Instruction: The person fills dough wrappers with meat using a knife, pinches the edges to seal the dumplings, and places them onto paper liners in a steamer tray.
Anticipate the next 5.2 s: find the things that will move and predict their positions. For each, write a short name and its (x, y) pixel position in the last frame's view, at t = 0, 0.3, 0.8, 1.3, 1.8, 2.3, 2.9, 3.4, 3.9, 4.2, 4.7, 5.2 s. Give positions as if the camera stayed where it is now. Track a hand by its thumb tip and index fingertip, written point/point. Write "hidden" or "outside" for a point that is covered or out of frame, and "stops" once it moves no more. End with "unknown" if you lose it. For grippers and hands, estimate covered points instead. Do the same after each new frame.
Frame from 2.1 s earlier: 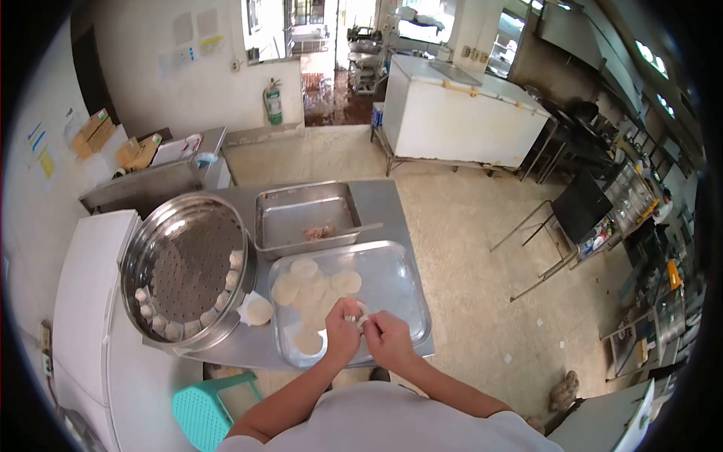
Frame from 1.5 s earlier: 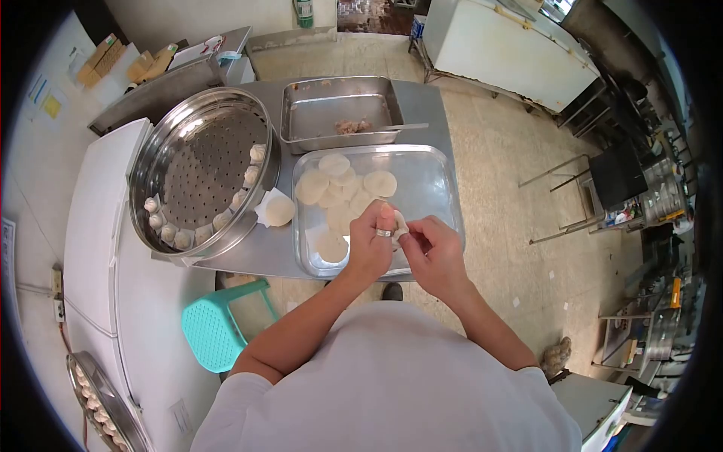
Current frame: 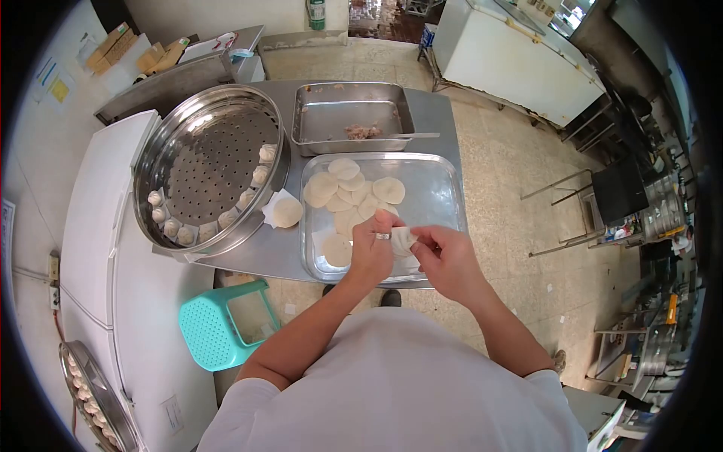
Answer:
pleated dumpling: (402, 240) (401, 239) (392, 237) (387, 237) (383, 247) (389, 254) (392, 247) (392, 244) (393, 249) (394, 249) (392, 250) (419, 261)
left hand: (382, 211)/(401, 232) (382, 203)/(402, 232) (363, 191)/(400, 229) (353, 195)/(396, 231) (349, 195)/(393, 238) (368, 203)/(399, 247) (370, 206)/(398, 242) (364, 204)/(400, 233) (364, 207)/(400, 236) (367, 208)/(402, 239) (355, 207)/(398, 237) (381, 208)/(429, 241)
right hand: (415, 245)/(413, 242) (416, 244)/(416, 235) (411, 234)/(409, 228) (408, 235)/(406, 232) (402, 248)/(399, 247) (403, 251)/(404, 245) (405, 244)/(406, 240) (402, 234)/(402, 231) (402, 236)/(405, 236) (405, 238)/(407, 240) (408, 252)/(408, 242) (423, 280)/(431, 248)

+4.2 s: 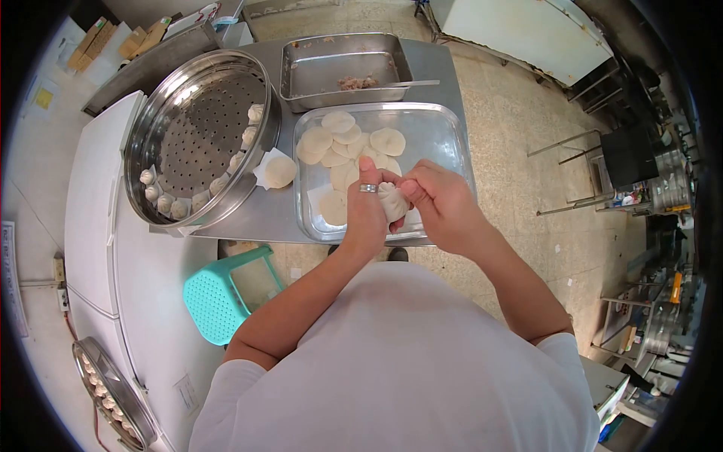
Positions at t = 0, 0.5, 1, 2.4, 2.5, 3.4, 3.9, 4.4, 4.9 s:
pleated dumpling: (392, 201) (390, 203) (421, 214) (582, 232) (572, 225) (500, 201) (425, 190) (403, 178) (340, 77)
left hand: (359, 156)/(401, 191) (346, 157)/(396, 188) (376, 156)/(432, 192) (559, 192)/(563, 228) (553, 190)/(559, 223) (485, 173)/(483, 182) (350, 175)/(337, 175) (318, 202)/(308, 189) (308, 194)/(304, 191)
right hand: (404, 189)/(406, 190) (407, 205)/(407, 192) (426, 236)/(434, 198) (587, 229)/(579, 218) (580, 221)/(568, 210) (515, 182)/(492, 184) (426, 182)/(413, 182) (399, 174)/(394, 168) (329, 78)/(334, 74)

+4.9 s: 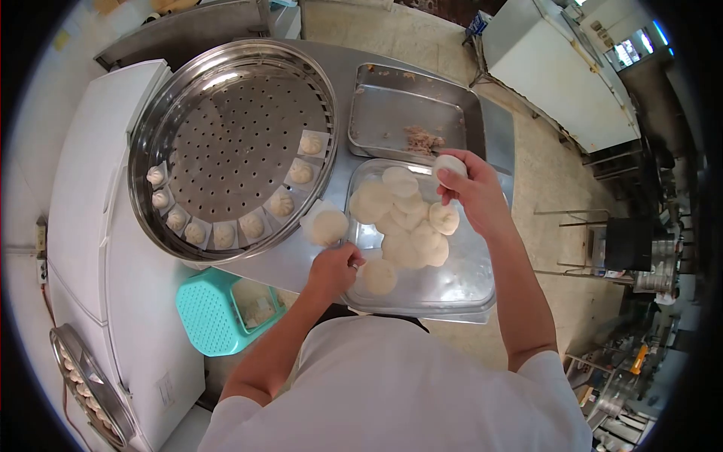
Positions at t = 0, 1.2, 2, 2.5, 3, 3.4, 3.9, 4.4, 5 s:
pleated dumpling: (450, 171) (409, 187) (445, 289) (372, 257) (176, 156) (166, 148) (157, 148) stops
square white paper liner: hidden (379, 233) (423, 288) (359, 261) (177, 163) (169, 155) (160, 155) (165, 149) (165, 149)
left hand: (359, 264)/(355, 259) (364, 234)/(369, 221) (428, 290)/(444, 280) (342, 253)/(365, 248) (156, 153)/(172, 151) (153, 195)/(150, 185) (173, 220)/(166, 203) (176, 221)/(171, 207) (337, 246)/(339, 239)
right hand: (440, 170)/(440, 158) (404, 200)/(402, 176) (451, 314)/(453, 285) (372, 284)/(364, 258) (171, 164)/(166, 154) (163, 151)/(159, 140) (154, 151)/(149, 141) (152, 121)/(151, 115) (450, 232)/(451, 233)

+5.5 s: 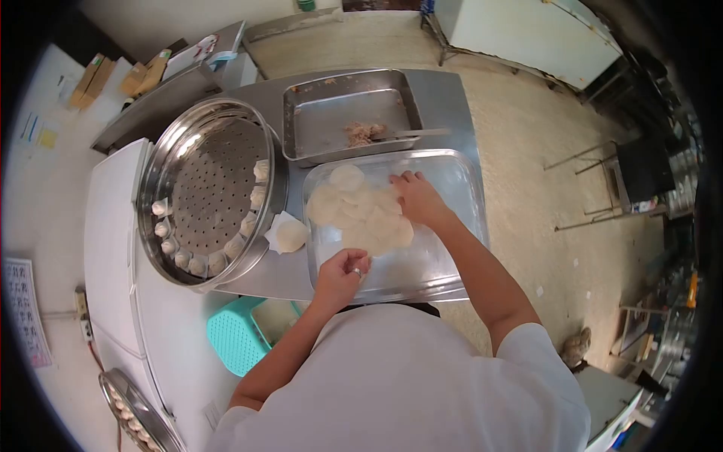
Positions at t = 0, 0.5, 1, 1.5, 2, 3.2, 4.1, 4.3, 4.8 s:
round dough wrapper: (396, 191) (380, 229) (346, 216) (362, 216) (346, 206) (314, 164) (317, 192) (311, 189) (298, 160)
metal knife: (415, 133) (415, 133) (407, 136) (409, 138) (396, 150) (359, 180) (350, 156) (345, 160) (335, 176)
portion of minced meat: hidden hidden hidden hidden hidden (307, 159) (312, 186) (307, 183) (292, 156)
left hand: (365, 261)/(365, 255) (359, 229)/(369, 225) (335, 201)/(348, 205) (352, 203)/(362, 209) (339, 186)/(355, 192) (299, 154)/(308, 150) (318, 186)/(315, 176) (304, 178)/(308, 173) (272, 149)/(291, 141)
right hand: (401, 200)/(396, 183) (382, 226)/(379, 216) (409, 144)/(405, 129) (421, 125)/(415, 122) (397, 126)/(393, 126) (387, 198)/(364, 171) (362, 132)/(361, 136) (355, 136)/(351, 135) (370, 182)/(346, 164)

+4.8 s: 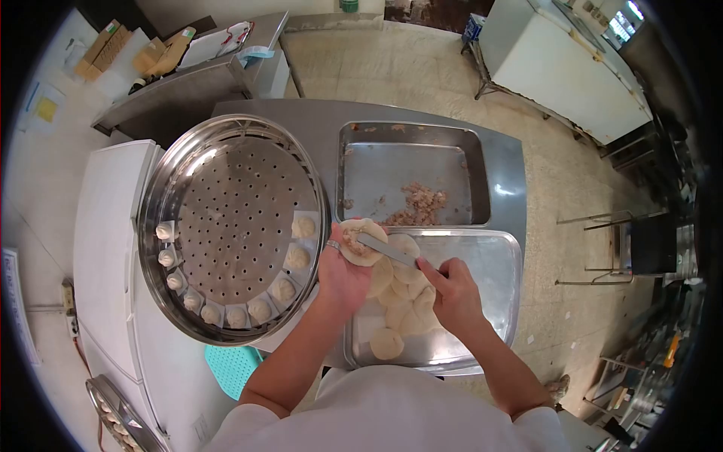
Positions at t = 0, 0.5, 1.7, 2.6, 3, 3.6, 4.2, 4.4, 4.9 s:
round dough wrapper: (361, 242) (378, 266) (346, 290) (452, 359) (467, 367) (451, 380) (434, 370) stops
metal knife: (390, 251) (416, 259) (455, 214) (484, 213) stops
portion of minced meat: (358, 241) (377, 265) (347, 288) (452, 358) (468, 367) (451, 379) (434, 369) stops
left hand: (334, 226)/(358, 220) (350, 249)/(376, 243) (343, 285)/(353, 267) (457, 356)/(460, 340) (478, 371)/(476, 352) (460, 381)/(464, 366) (442, 373)/(446, 358) (437, 370)/(441, 355) (433, 366)/(441, 359)
right hand: (441, 286)/(422, 265) (467, 310)/(453, 290) (460, 240)/(463, 230) (472, 359)/(466, 361) (485, 368)/(482, 367) (468, 376)/(464, 371) (454, 372)/(453, 370) (455, 374)/(454, 370) (454, 379)/(456, 378)

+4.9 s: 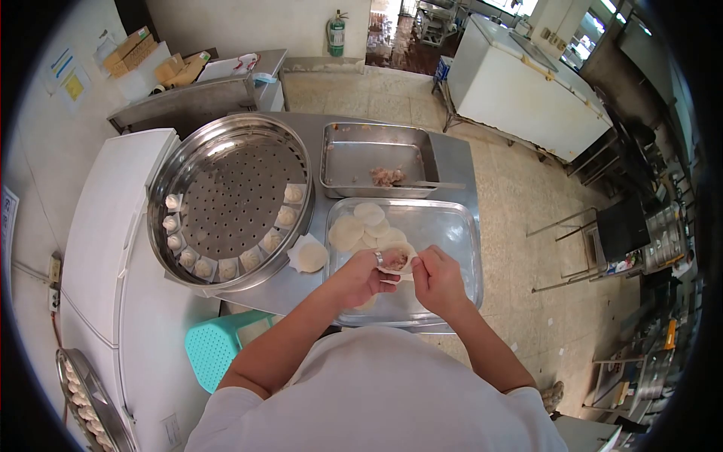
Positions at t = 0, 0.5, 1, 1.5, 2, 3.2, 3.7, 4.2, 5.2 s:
round dough wrapper: (396, 260) (394, 265) (389, 272) (386, 270) (384, 267) (383, 258) (381, 254) (374, 256) (364, 253)
portion of minced meat: (398, 260) (395, 265) (389, 273) (385, 270) hidden hidden hidden hidden hidden
left hand: (396, 256)/(402, 255) (402, 263)/(404, 259) (390, 279)/(400, 273) (384, 269)/(393, 265) (369, 233)/(385, 249) (372, 226)/(376, 261) (369, 215)/(389, 249) (356, 217)/(381, 248) (335, 221)/(382, 235)
right hand: (415, 261)/(417, 261) (413, 270)/(414, 263) (409, 275)/(409, 271) (402, 272)/(403, 272) (388, 264)/(390, 264) (390, 259)/(391, 256) (392, 250)/(391, 246) (390, 256)/(385, 251) (378, 253)/(380, 251)

